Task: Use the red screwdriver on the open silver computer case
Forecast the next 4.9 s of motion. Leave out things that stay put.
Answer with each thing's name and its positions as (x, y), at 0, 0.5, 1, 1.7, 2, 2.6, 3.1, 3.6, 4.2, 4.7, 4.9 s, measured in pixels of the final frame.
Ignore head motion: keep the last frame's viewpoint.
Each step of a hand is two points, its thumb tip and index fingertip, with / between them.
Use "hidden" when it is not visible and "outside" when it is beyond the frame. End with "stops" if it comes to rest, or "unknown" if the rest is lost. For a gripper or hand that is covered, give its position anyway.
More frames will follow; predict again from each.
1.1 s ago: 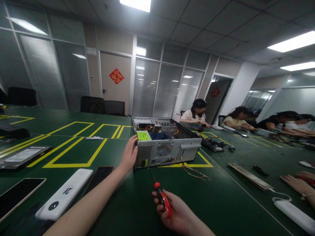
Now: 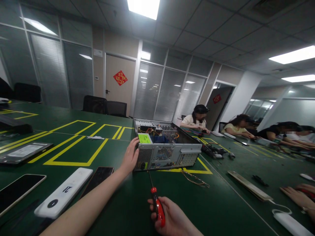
red and black screwdriver: (155, 196) (155, 195) (158, 195) (157, 195) (157, 195) (153, 196) (156, 194) (157, 195) (160, 191) (166, 181) (164, 179)
right hand: (157, 195)/(151, 199) (158, 194)/(152, 199) (159, 193)/(156, 200) (158, 193)/(155, 200) (159, 193)/(154, 197) (155, 194)/(148, 199) (156, 192)/(152, 197) (157, 192)/(155, 197) (163, 186)/(156, 189) (169, 181)/(160, 178) (168, 179)/(159, 177)

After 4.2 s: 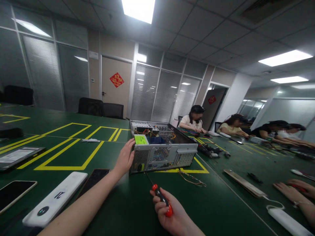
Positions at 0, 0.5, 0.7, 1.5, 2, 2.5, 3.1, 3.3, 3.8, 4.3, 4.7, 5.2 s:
red and black screwdriver: (157, 191) (163, 181) (160, 180) (160, 177) (161, 174) (154, 177) (164, 173) (163, 173) (156, 180) (146, 187) stops
right hand: (160, 187)/(153, 190) (166, 181)/(157, 179) (165, 179)/(156, 178) (167, 180)/(157, 173) (169, 183)/(157, 178) (165, 202)/(151, 175) (165, 185)/(164, 173) (165, 187)/(162, 175) (162, 193)/(158, 185) (151, 200)/(145, 192) (151, 198)/(145, 191) (149, 200)/(145, 192)

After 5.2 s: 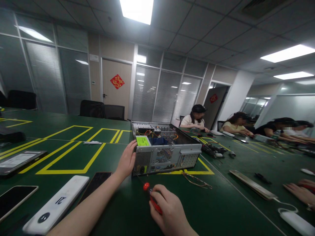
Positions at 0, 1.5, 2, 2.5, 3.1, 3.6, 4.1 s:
red and black screwdriver: (149, 191) (144, 195) (144, 196) (144, 197) (144, 198) (144, 196) (145, 195)
right hand: (153, 205)/(149, 196) (145, 215)/(140, 191) (145, 215)/(142, 190) (147, 216)/(140, 191) (149, 219)/(140, 197) (146, 216)/(142, 209) (149, 216)/(141, 190)

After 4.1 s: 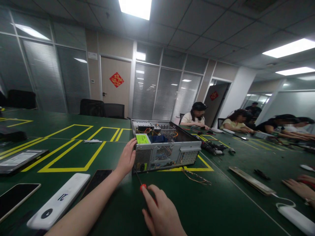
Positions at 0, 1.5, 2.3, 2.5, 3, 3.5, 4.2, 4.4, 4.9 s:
red and black screwdriver: (145, 191) (149, 193) (168, 173) (168, 173) (168, 174) (170, 174) (166, 177) stops
right hand: (149, 212)/(141, 187) (154, 209)/(150, 187) (172, 184)/(170, 170) (172, 184)/(170, 170) (171, 185)/(170, 174) (177, 172)/(170, 177) (168, 178)/(166, 185) (169, 176)/(163, 183) (170, 177)/(166, 185)

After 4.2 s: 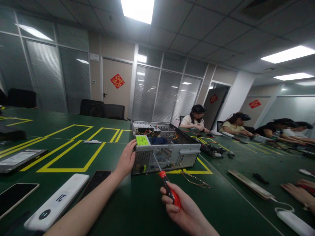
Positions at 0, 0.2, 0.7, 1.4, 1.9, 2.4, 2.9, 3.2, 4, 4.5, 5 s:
red and black screwdriver: (165, 180) (165, 180) (165, 178) (166, 179) (166, 179) (166, 179) (167, 178) (167, 177) (148, 200) (147, 199) (144, 200)
right hand: (167, 180)/(165, 187) (169, 179)/(162, 186) (169, 179)/(165, 187) (168, 178)/(167, 185) (170, 175)/(166, 181) (169, 176)/(163, 181) (170, 174)/(168, 180) (170, 175)/(165, 178) (150, 195)/(144, 205) (150, 194)/(143, 203) (147, 195)/(139, 202)

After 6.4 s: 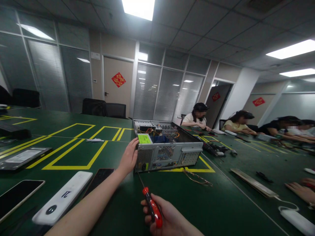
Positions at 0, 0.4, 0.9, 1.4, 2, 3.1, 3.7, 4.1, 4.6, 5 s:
right hand: (151, 192)/(143, 202) (151, 193)/(147, 201) (151, 194)/(148, 203) (152, 194)/(149, 199) (151, 195)/(143, 201) (151, 197)/(145, 204) (152, 195)/(150, 200) (151, 193)/(145, 199) (151, 194)/(144, 203) (150, 195)/(147, 201)

